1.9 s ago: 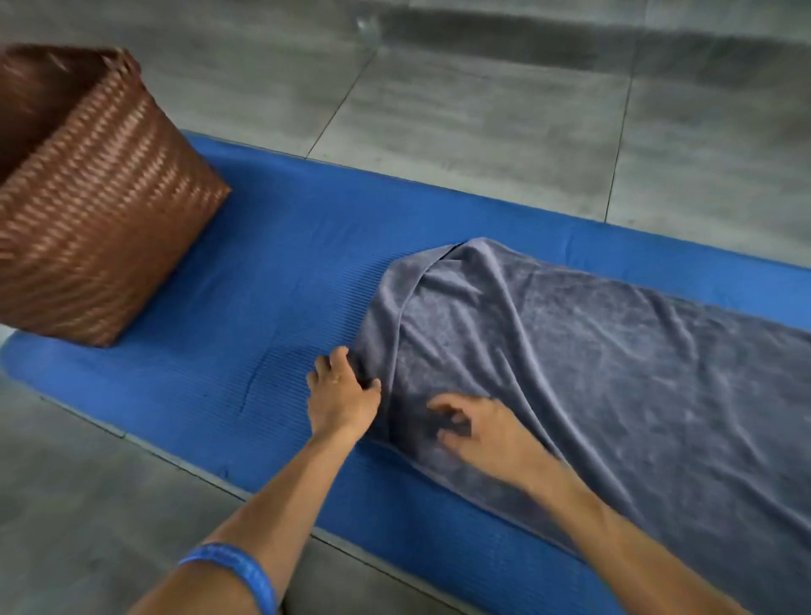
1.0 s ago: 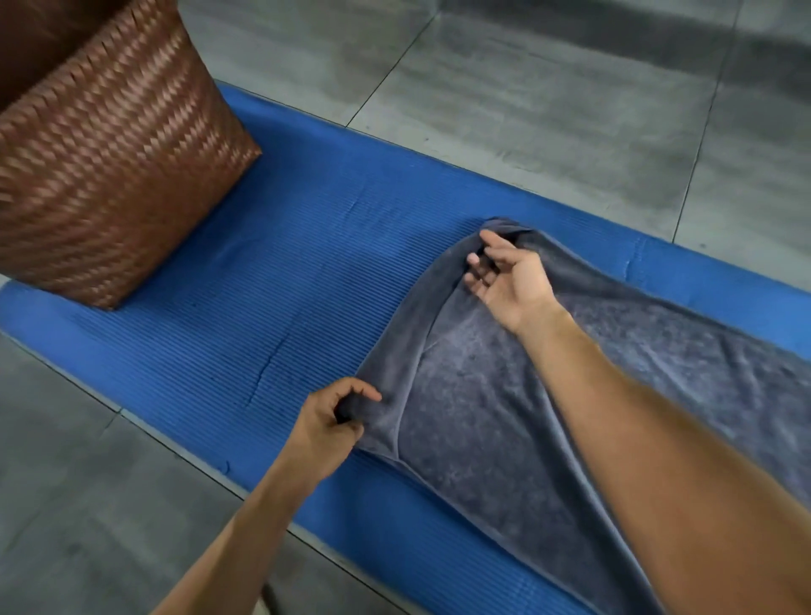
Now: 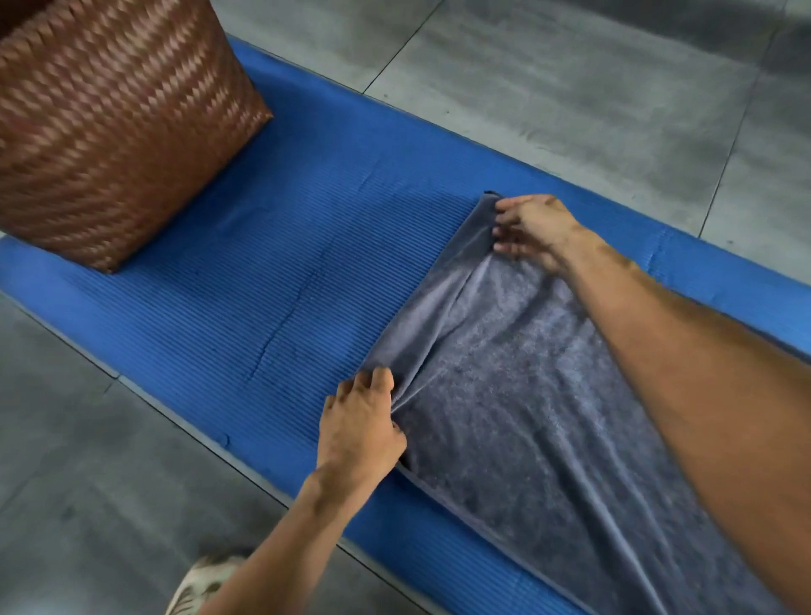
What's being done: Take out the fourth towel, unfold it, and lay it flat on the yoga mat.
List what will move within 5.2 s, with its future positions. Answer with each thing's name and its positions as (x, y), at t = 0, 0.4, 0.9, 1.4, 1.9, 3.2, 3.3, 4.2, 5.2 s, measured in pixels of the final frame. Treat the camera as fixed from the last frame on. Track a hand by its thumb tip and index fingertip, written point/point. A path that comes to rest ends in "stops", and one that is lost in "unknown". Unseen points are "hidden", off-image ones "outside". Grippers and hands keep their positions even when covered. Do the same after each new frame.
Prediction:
gray towel with white logo: (570, 399) (572, 409) (555, 409) (615, 402) (644, 446) (569, 384) (570, 387) (569, 408) (584, 417)
left hand: (385, 414)/(388, 379) (374, 395)/(365, 377) (338, 403)/(349, 398) (334, 445)/(348, 415) (473, 503)/(465, 501) (781, 588)/(781, 529) (766, 578)/(775, 537) (782, 566)/outside (785, 570)/outside
right hand: (499, 224)/(491, 211) (497, 227)/(479, 208) (439, 242)/(437, 242) (423, 415)/(418, 369) (544, 559)/(532, 523) outside outside outside outside

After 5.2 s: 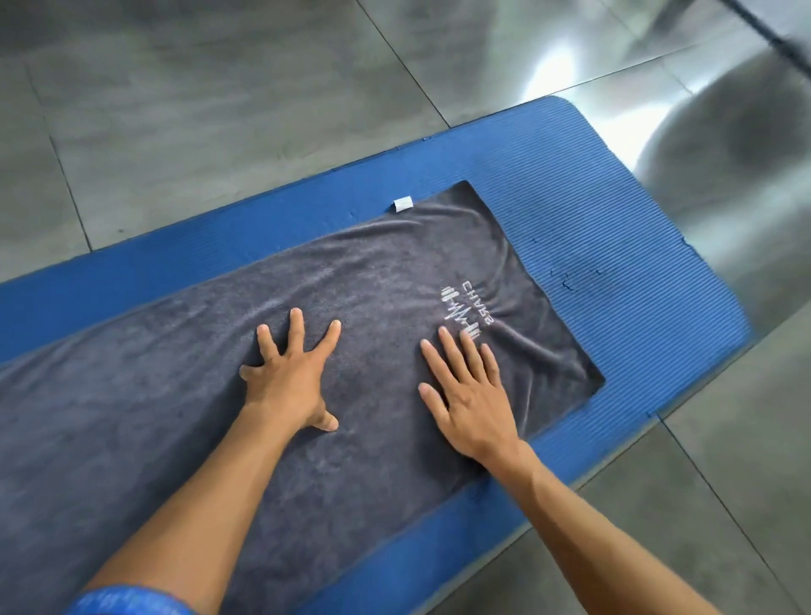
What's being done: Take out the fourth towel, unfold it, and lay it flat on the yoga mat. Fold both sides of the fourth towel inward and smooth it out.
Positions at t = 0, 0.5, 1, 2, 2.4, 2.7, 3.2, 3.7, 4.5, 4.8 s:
gray towel with white logo: (253, 412) (241, 415) (240, 420) (295, 404) (295, 404) (290, 415) (253, 420) (260, 419) (250, 430) (255, 430)
left hand: (336, 422)/(334, 318) (347, 490)/(378, 424) (311, 549)/(329, 497) outside outside outside outside outside outside outside
right hand: (425, 388)/(427, 346) (524, 386)/(539, 352) (383, 471)/(381, 420) outside outside outside outside outside outside outside

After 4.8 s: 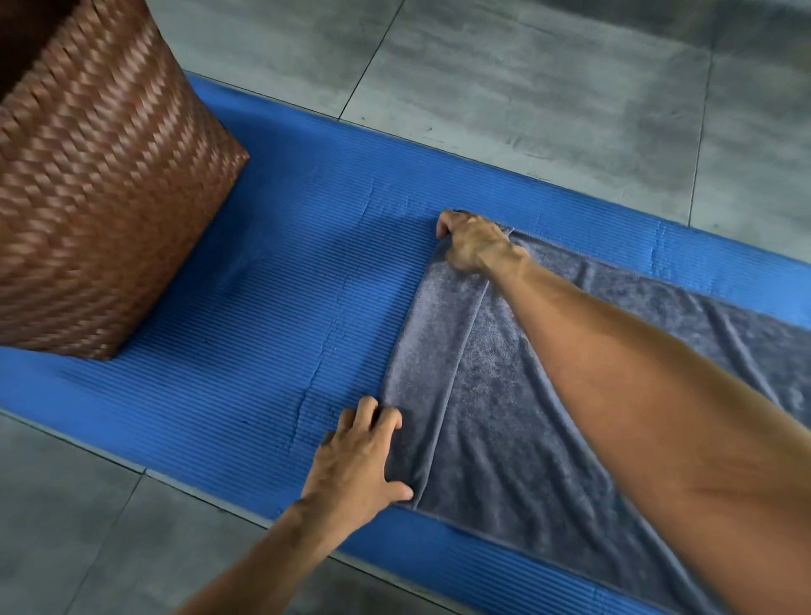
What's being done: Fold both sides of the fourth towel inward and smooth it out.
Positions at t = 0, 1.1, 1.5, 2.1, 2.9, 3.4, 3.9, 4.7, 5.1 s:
gray towel with white logo: (577, 412) (658, 436) (665, 438) (651, 435) (626, 432) (669, 437) (738, 474) (788, 511) (736, 472)
left hand: (418, 483)/(403, 420) (490, 500)/(508, 473) (539, 523)/(537, 477) (488, 418)/(519, 359) (482, 422)/(521, 359) (482, 431)/(523, 365) (496, 390)/(517, 340) (526, 434)/(505, 376) (519, 490)/(489, 427)
right hand: (465, 255)/(441, 236) (568, 273)/(546, 248) (581, 294)/(571, 269) (547, 240)/(545, 242) (523, 218)/(529, 225) (537, 268)/(534, 258) (559, 298)/(539, 287) (614, 405)/(584, 365) (545, 356)/(536, 290)

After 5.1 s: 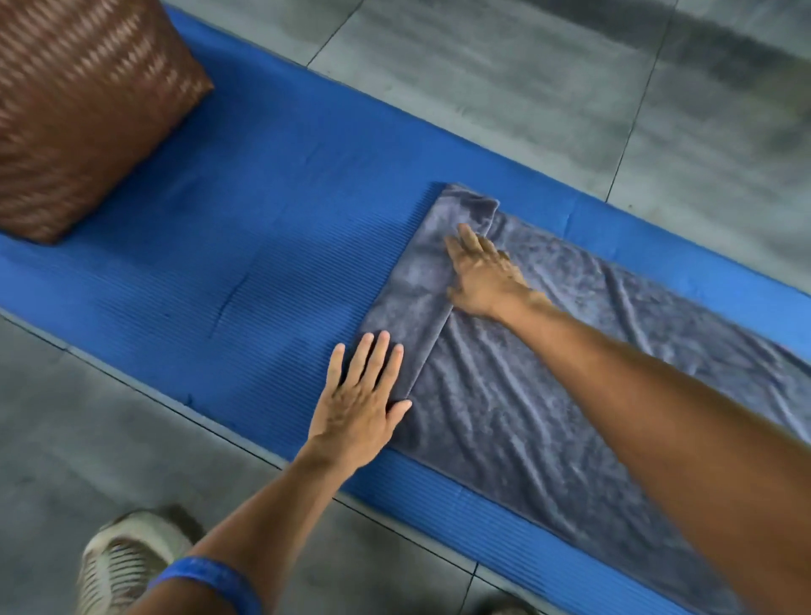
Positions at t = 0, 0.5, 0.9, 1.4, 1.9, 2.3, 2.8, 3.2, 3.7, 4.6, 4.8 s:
gray towel with white logo: (583, 387) (561, 381) (571, 373) (608, 386) (655, 423) (669, 434) (676, 442) (669, 436) (652, 422) (628, 406) (624, 403)
left hand: (405, 396)/(392, 345) (418, 392)/(414, 348) (378, 344)/(362, 325) (415, 353)/(406, 343) (494, 406)/(489, 392) (435, 382)/(429, 355) (447, 403)/(434, 392) (448, 379)/(441, 363) (445, 366)/(454, 365) (451, 384)/(472, 369) (453, 381)/(472, 367)
right hand: (450, 287)/(450, 229) (475, 248)/(505, 206) (388, 269)/(417, 271) (431, 273)/(454, 291) (518, 323)/(534, 320) (474, 416)/(481, 422) (473, 443)/(467, 446) (518, 360)/(525, 377) (543, 269)/(537, 242) (493, 270)/(511, 239) (493, 247)/(520, 220)

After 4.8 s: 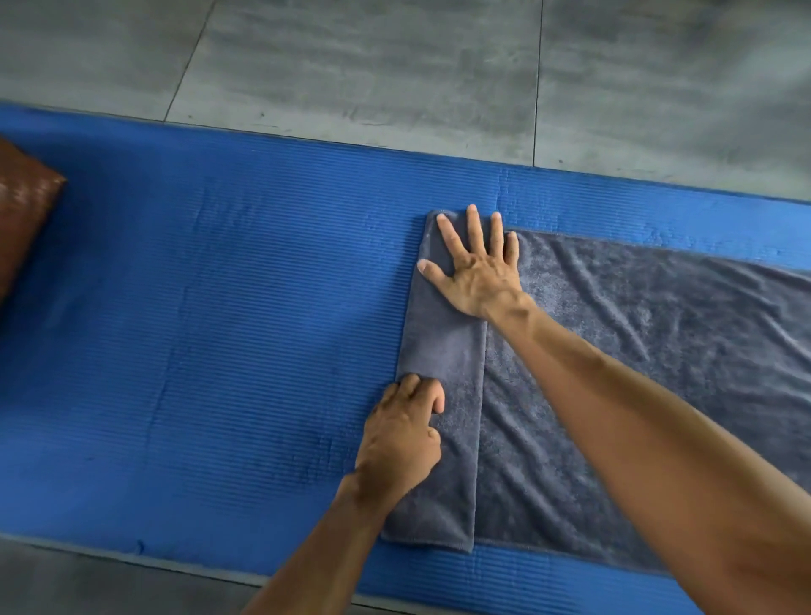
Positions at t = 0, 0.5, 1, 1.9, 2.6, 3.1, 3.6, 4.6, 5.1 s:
gray towel with white logo: (608, 399) (608, 395) (604, 396) (632, 420) (698, 433) (694, 438) (679, 426) (679, 412) (688, 427)
left hand: (422, 426)/(437, 406) (435, 465)/(446, 427) (460, 511)/(464, 454) (363, 421)/(351, 425) (525, 457)/(494, 440) (458, 477)/(458, 430) (455, 434)/(447, 359) (458, 441)/(469, 362) (440, 426)/(437, 360)
right hand: (423, 261)/(444, 219) (421, 318)/(429, 277) (404, 265)/(426, 207) (379, 319)/(391, 328) (516, 356)/(515, 362) (505, 510)/(537, 517) (498, 332)/(476, 337) (464, 282)/(479, 238) (440, 582)/(435, 512)

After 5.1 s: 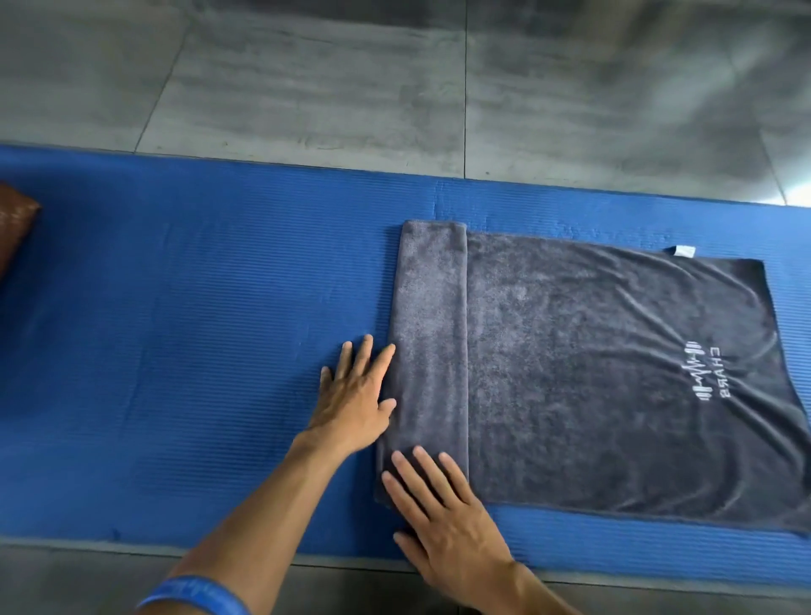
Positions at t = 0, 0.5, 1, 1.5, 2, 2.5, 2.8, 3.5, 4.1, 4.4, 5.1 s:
gray towel with white logo: (589, 374) (590, 381) (632, 383) (645, 377) (648, 382) (604, 394) (537, 417) (475, 354) (474, 361) (472, 366) (466, 348)
left hand: (391, 398)/(387, 341) (409, 405)/(401, 410) (464, 425)/(453, 408) (510, 427)/(500, 404) (494, 420)/(483, 417) (418, 403)/(417, 375) (352, 395)/(342, 370) (320, 393)/(297, 365) (310, 402)/(311, 365) (307, 407)/(303, 373) (354, 402)/(335, 362)
right hand: (397, 534)/(391, 474) (376, 353)/(406, 357) (468, 342)/(480, 360) (553, 380)/(557, 380) (534, 460)/(521, 444) (523, 395)/(536, 412) (473, 285)/(469, 274) (387, 222)/(383, 199) (317, 466)/(319, 415) (318, 507)/(314, 460) (325, 337)/(318, 308)

